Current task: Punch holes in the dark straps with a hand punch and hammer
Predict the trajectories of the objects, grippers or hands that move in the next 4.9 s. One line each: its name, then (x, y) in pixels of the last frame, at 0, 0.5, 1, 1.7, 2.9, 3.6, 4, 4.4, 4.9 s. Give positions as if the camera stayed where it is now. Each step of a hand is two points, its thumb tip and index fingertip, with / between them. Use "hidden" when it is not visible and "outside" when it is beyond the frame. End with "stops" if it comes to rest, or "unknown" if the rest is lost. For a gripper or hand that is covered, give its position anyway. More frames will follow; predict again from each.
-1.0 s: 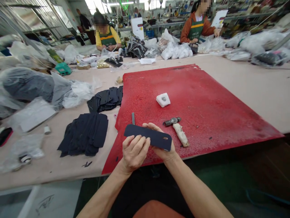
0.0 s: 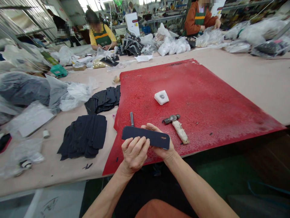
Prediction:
dark strap: (146, 137) (144, 128) (148, 133) stops
metal hand punch: (132, 120) (132, 120) (132, 120) (130, 122) (136, 132) (124, 135) (113, 139) (96, 149) (52, 196)
left hand: (143, 148)/(151, 142) (141, 136)/(142, 132) (148, 133)/(146, 129) (136, 130)/(136, 128) (145, 137)/(145, 133) (134, 137)/(130, 134) (123, 143)/(121, 141) (107, 146)/(105, 147) (74, 184)/(78, 180)
right hand: (155, 133)/(149, 126) (154, 133)/(149, 127) (153, 140)/(151, 132) (154, 140)/(153, 134) (155, 144)/(152, 136) (155, 144)/(153, 136) (155, 145)/(152, 137) (151, 143)/(149, 137) (111, 128)/(111, 129)

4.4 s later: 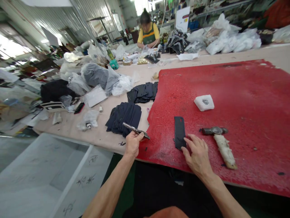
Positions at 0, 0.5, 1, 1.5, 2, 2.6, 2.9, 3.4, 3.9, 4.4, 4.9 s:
metal hand punch: (136, 131) (105, 152) (100, 151) (88, 161) (89, 167) (89, 167) (87, 166) (85, 168) (101, 160) (118, 124) (199, 106)
thin metal needle: hidden hidden hidden hidden (134, 132) (120, 136) (93, 152) (98, 172) (115, 159) (153, 140) (234, 116)
left hand: (144, 132)/(141, 132) (118, 151)/(119, 149) (113, 151)/(115, 149) (97, 159)/(99, 158) (97, 164)/(96, 163) (97, 163)/(96, 163) (96, 161)/(96, 162) (94, 163)/(95, 162) (102, 160)/(100, 161) (129, 127)/(126, 127) (197, 118)/(198, 116)
right hand: (184, 146)/(182, 139) (146, 118)/(145, 118) (144, 128)/(145, 129) (143, 127)/(145, 128) (143, 125)/(145, 127) (136, 133)/(134, 134) (106, 157)/(109, 158) (103, 182)/(106, 177) (120, 164)/(125, 166) (156, 151)/(157, 154) (233, 122)/(232, 123)

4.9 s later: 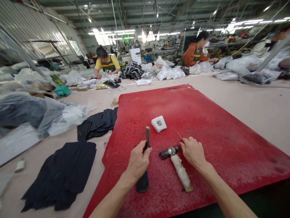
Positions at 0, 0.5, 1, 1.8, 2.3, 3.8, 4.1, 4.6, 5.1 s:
metal hand punch: (148, 139) (169, 131) (158, 117) (160, 116) (162, 126) (131, 199) (118, 176) (132, 167) (129, 165)
thin metal needle: (180, 137) hidden hidden hidden hidden (186, 141) stops
left hand: (152, 150)/(151, 148) (159, 151)/(155, 142) (150, 160)/(147, 150) (148, 157)/(148, 146) (144, 152)/(146, 148) outside/(137, 204) (128, 183)/(128, 178) (141, 174)/(143, 169) (136, 173)/(139, 170)
right hand: (182, 142)/(183, 142) (169, 124)/(169, 129) (156, 112)/(159, 115) (158, 112)/(158, 115) (166, 113)/(162, 123) (149, 186)/(146, 177) (148, 196)/(148, 170) (145, 185)/(146, 165) (145, 186)/(147, 164)

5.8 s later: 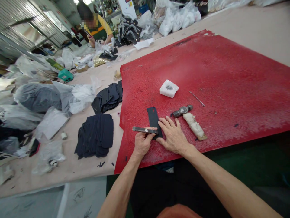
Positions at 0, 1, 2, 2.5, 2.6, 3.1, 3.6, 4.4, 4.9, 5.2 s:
metal hand punch: (145, 130) (148, 131) (151, 129) (149, 129) (149, 129) (151, 129) (150, 129) (158, 131) stops
hammer with wrapped handle: (191, 122) (191, 122) (189, 120) (191, 123) (191, 123) (191, 123) (190, 121) (220, 101) (229, 97) (198, 118)
right hand: (158, 138)/(158, 123) (186, 136)/(183, 129) (190, 126)/(191, 120) (165, 136)/(160, 129) (162, 138)/(157, 130) (162, 138)/(160, 127) (190, 128)/(194, 122) (206, 134)/(226, 85) unknown

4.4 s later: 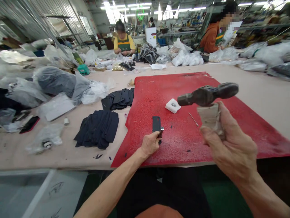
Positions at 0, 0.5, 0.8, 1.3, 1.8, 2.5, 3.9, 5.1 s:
dark strap: (157, 128) (157, 128) (157, 128) (157, 128) (157, 128) (157, 130) (167, 125) (126, 98)
metal hand punch: (160, 136) (161, 135) (160, 135) (159, 136) (147, 127) (134, 132) (133, 132) (135, 135)
hammer with wrapped handle: (210, 116) (213, 112) (196, 125) (184, 136) (189, 135) stops
left hand: (159, 139)/(160, 139) (158, 139)/(159, 140) (158, 139)/(159, 139) (158, 138)/(159, 139) (154, 132)/(156, 132) (140, 136)/(140, 137) (139, 136)/(140, 137) (138, 139)/(137, 142)
right hand: (201, 131)/(213, 108) (197, 133)/(209, 102) unknown

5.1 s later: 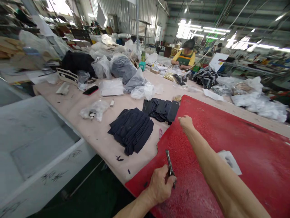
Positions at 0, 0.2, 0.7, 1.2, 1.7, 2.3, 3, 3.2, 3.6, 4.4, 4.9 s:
metal hand punch: (170, 168) (171, 168) (172, 167) (171, 167) (170, 166) (171, 162) (190, 167) (200, 172) (199, 172) (202, 176) (200, 175)
dark strap: hidden hidden (144, 146) (145, 153) (168, 127) (203, 216) (199, 209) stops
left hand: (172, 178)/(170, 181) (172, 180)/(170, 181) (173, 182)/(170, 181) (173, 180)/(170, 181) (175, 176)/(174, 176) (177, 175)/(175, 174) (198, 180)/(197, 178) (208, 185)/(209, 183) (206, 183)/(206, 181) (209, 187)/(210, 185) (207, 186)/(209, 184)

